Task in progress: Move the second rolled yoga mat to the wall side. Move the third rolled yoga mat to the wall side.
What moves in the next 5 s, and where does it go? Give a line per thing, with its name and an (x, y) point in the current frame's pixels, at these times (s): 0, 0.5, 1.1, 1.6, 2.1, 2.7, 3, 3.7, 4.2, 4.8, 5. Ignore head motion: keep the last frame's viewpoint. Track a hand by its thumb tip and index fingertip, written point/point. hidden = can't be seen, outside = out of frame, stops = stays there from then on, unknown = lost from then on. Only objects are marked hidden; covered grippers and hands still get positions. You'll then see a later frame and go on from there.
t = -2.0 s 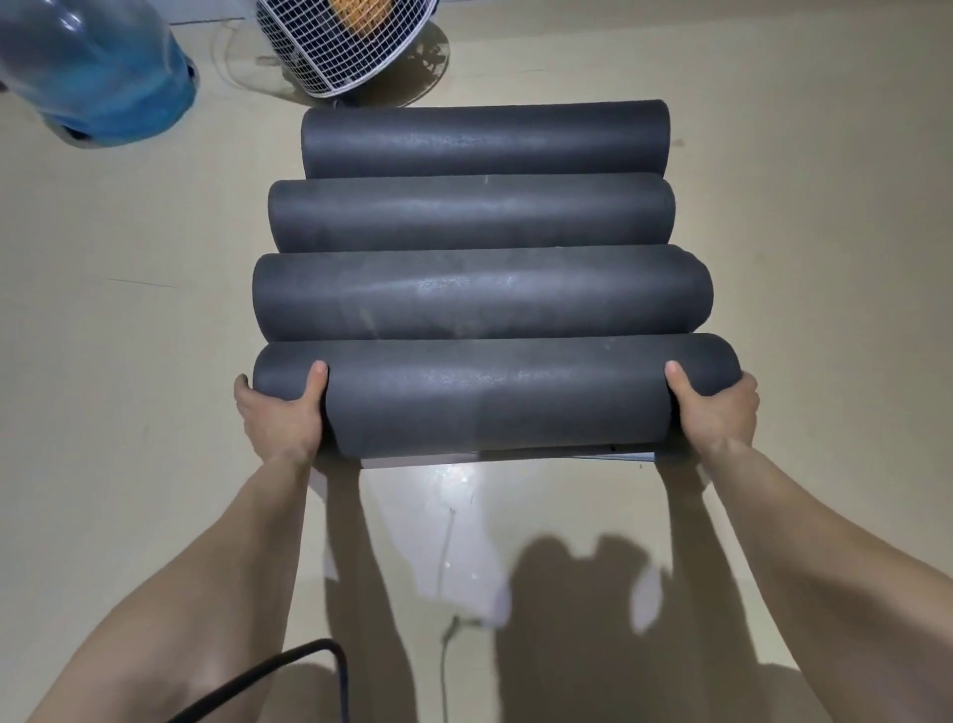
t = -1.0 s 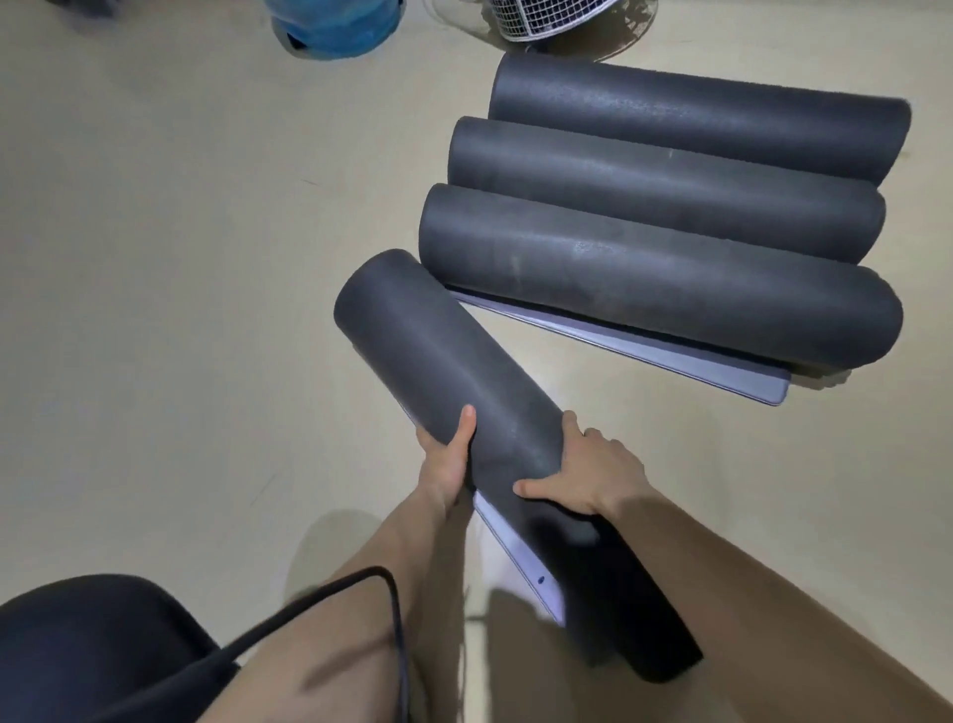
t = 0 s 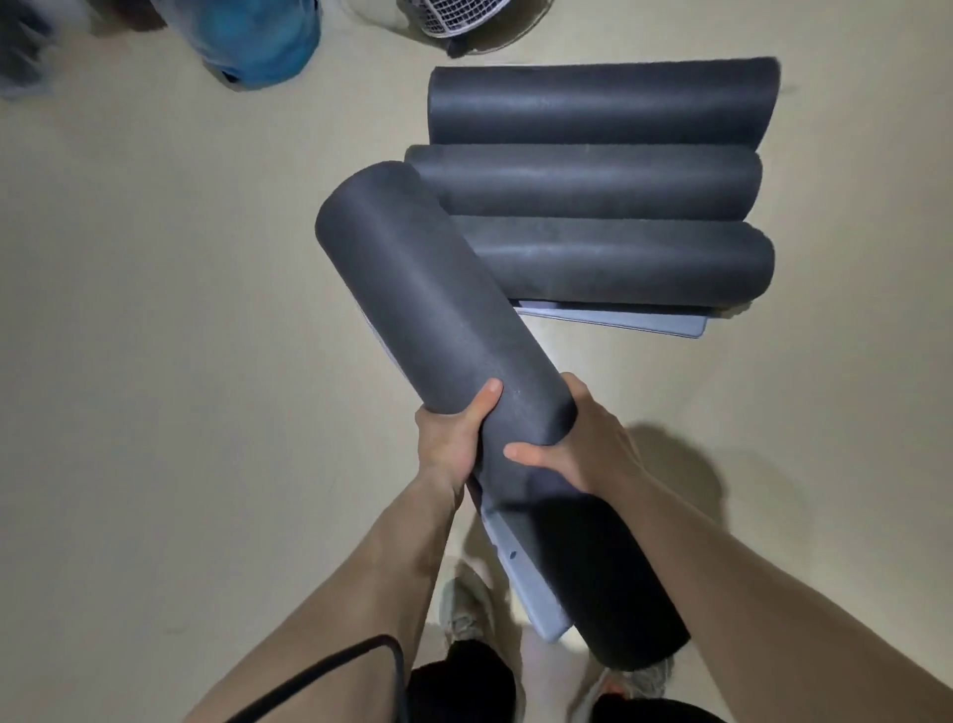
dark gray rolled yoga mat: (494, 402) outside hidden hidden outside outside outside outside outside hidden hidden
left hand: (499, 383)/(475, 387) outside unknown
right hand: (503, 452)/(543, 380) outside unknown

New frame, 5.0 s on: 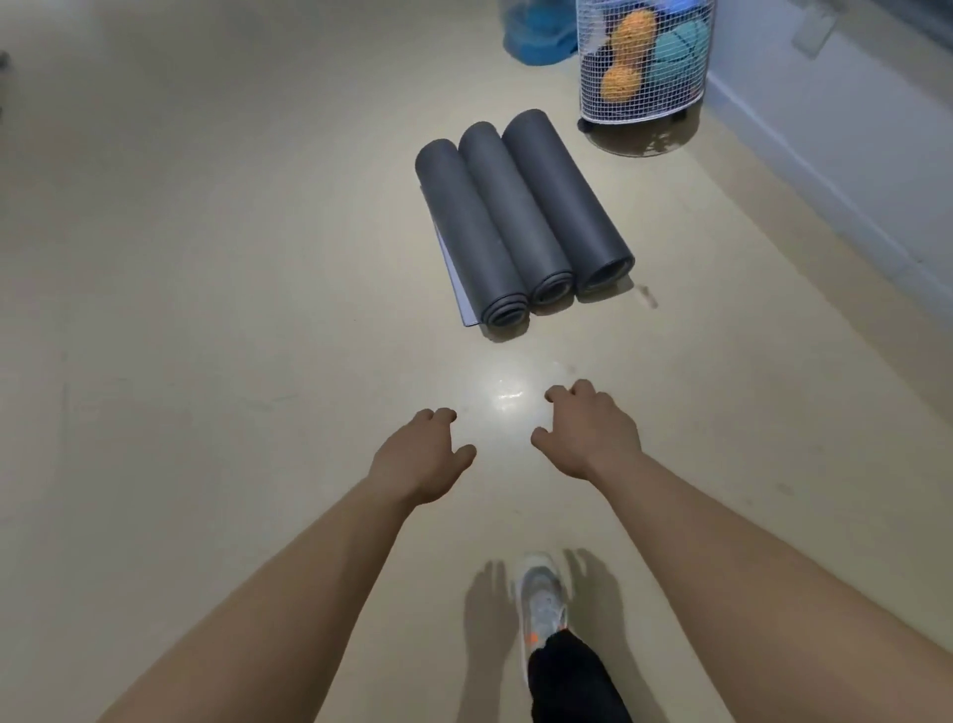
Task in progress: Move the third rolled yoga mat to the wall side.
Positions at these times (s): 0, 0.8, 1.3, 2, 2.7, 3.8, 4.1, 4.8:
dark gray rolled yoga mat: (471, 233) (471, 233) (471, 233) (464, 226) (478, 244) (475, 242) (477, 241) (414, 233)
left hand: (467, 441)/(449, 409) (389, 221)/(394, 214) (429, 198)/(436, 196) (456, 253)/(484, 241) (449, 177)/(444, 155) (444, 168)/(419, 153) (436, 206)/(426, 182) (401, 188)/(395, 205)
right hand: (541, 426)/(552, 397) (440, 217)/(459, 222) (455, 223)/(470, 234) (477, 275)/(498, 296) (490, 275)/(507, 310) (449, 254)/(489, 242) (444, 255)/(492, 232) (379, 214)/(427, 219)

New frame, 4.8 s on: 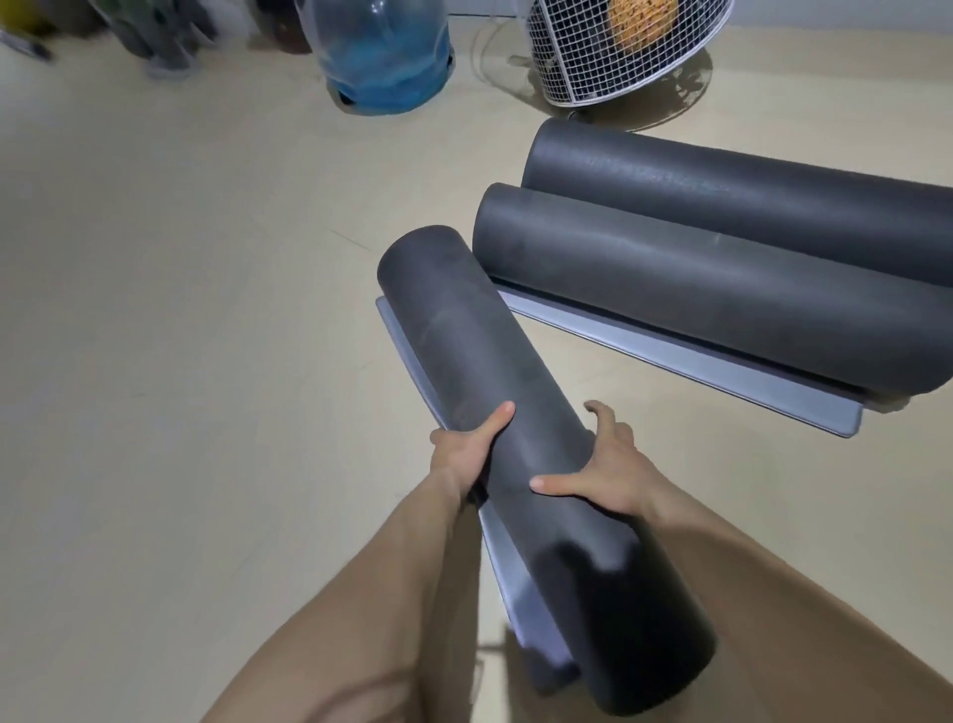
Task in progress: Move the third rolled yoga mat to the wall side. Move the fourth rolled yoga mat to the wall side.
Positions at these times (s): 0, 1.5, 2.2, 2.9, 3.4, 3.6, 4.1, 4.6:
dark gray rolled yoga mat: (524, 447) hidden hidden hidden outside outside outside outside

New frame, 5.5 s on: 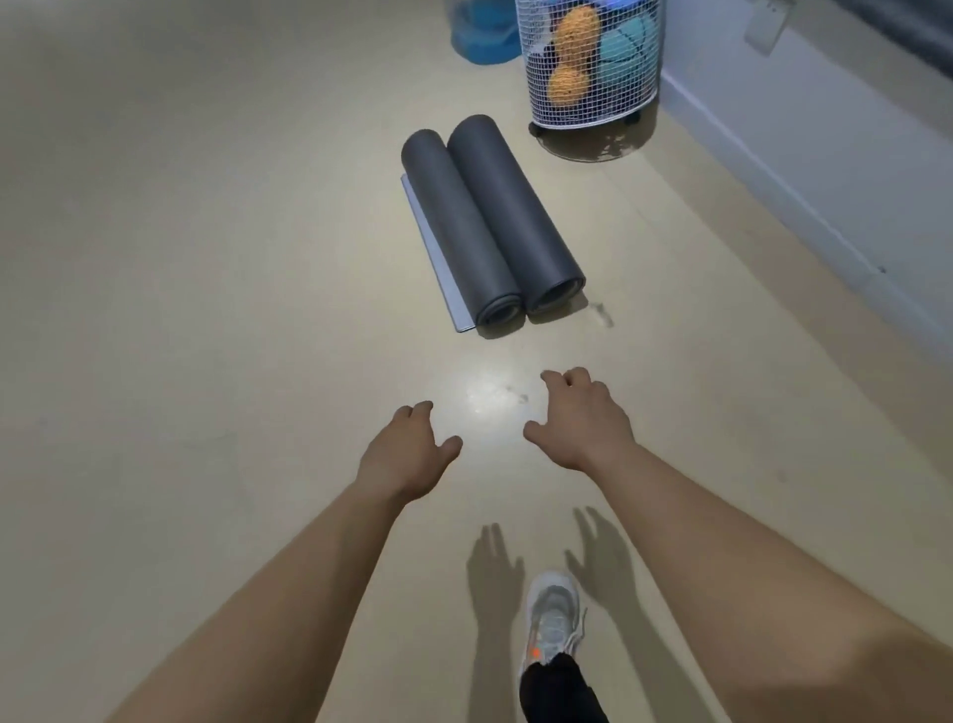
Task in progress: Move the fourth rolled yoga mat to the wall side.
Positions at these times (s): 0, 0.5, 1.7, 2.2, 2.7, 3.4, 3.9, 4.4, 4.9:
dark gray rolled yoga mat: (460, 227) (460, 227) (451, 214) (459, 226) (454, 224) (460, 230) (397, 213) (383, 199) (365, 98)
left hand: (452, 433)/(426, 399) (382, 223)/(373, 213) (438, 214)/(458, 204) (445, 194)/(457, 179) (438, 159)/(422, 136) (418, 172)/(398, 164) (399, 175)/(382, 185) (389, 167)/(375, 171) (369, 51)/(370, 57)
right hand: (532, 422)/(548, 379) (445, 234)/(466, 226) (469, 267)/(490, 290) (494, 278)/(504, 309) (488, 274)/(496, 307) (433, 245)/(483, 223) (372, 206)/(412, 216) (344, 190)/(396, 190) (310, 81)/(383, 101)

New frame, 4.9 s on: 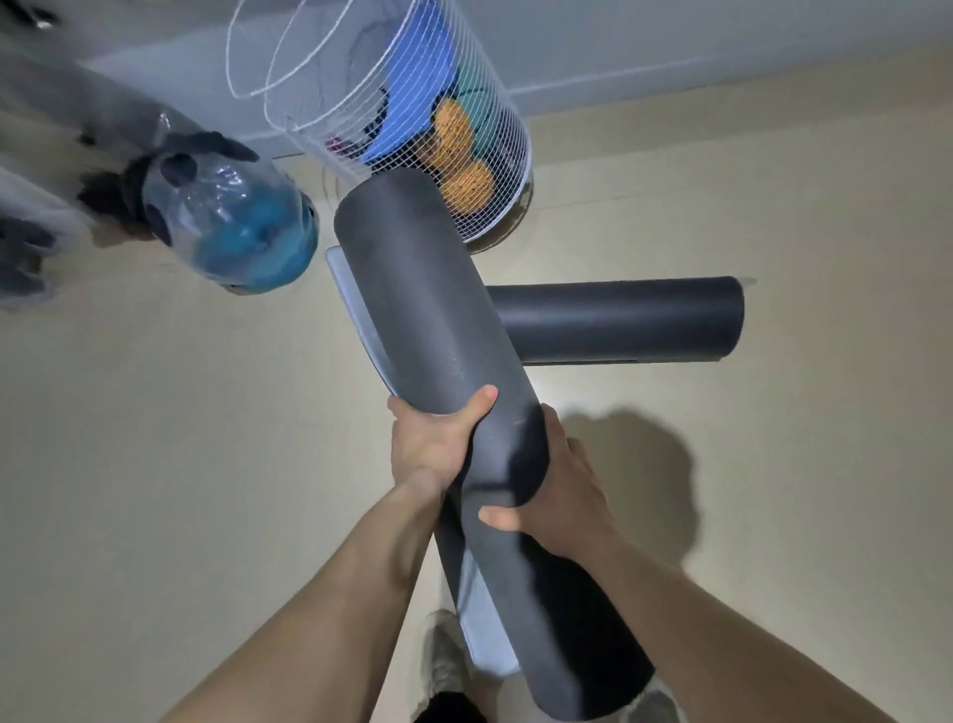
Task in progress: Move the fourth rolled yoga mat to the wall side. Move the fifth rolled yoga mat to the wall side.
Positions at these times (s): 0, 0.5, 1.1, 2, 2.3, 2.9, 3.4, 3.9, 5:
dark gray rolled yoga mat: (484, 432) outside outside outside outside outside outside outside hidden
left hand: (490, 385)/(424, 392) outside outside outside outside outside outside outside (750, 302)/(694, 312)
right hand: (482, 515)/(538, 402) outside outside outside outside outside outside outside (805, 260)/(787, 260)

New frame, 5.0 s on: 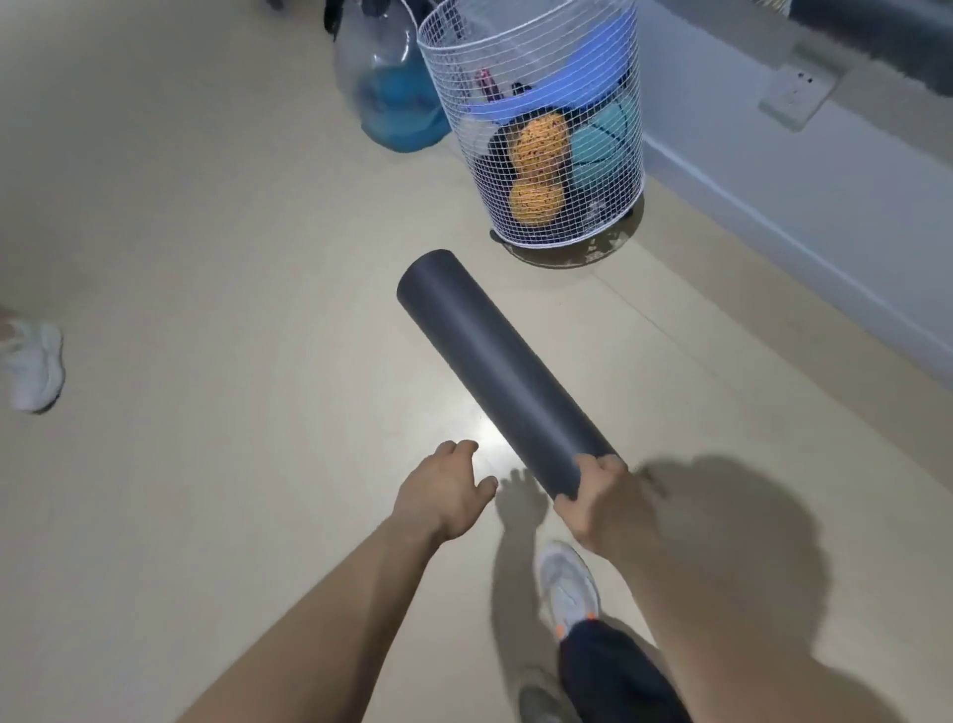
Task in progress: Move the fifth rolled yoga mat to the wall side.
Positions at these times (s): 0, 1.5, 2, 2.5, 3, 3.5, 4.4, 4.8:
dark gray rolled yoga mat: (503, 373) (523, 383) (523, 381) (527, 381) (532, 383) (478, 404) (468, 408) (499, 423)
left hand: (490, 469)/(471, 436) (450, 291)/(421, 260) (453, 301)/(420, 267) (457, 301)/(434, 265) (474, 363)/(446, 320) (452, 377)/(443, 370) (440, 385)/(444, 387) (463, 382)/(464, 373)
right hand: (560, 491)/(582, 484) (574, 447)/(613, 481) (574, 445)/(619, 480) (493, 403)/(560, 380) (498, 397)/(556, 380) (447, 404)/(467, 418) (431, 408)/(465, 408) (467, 394)/(489, 396)

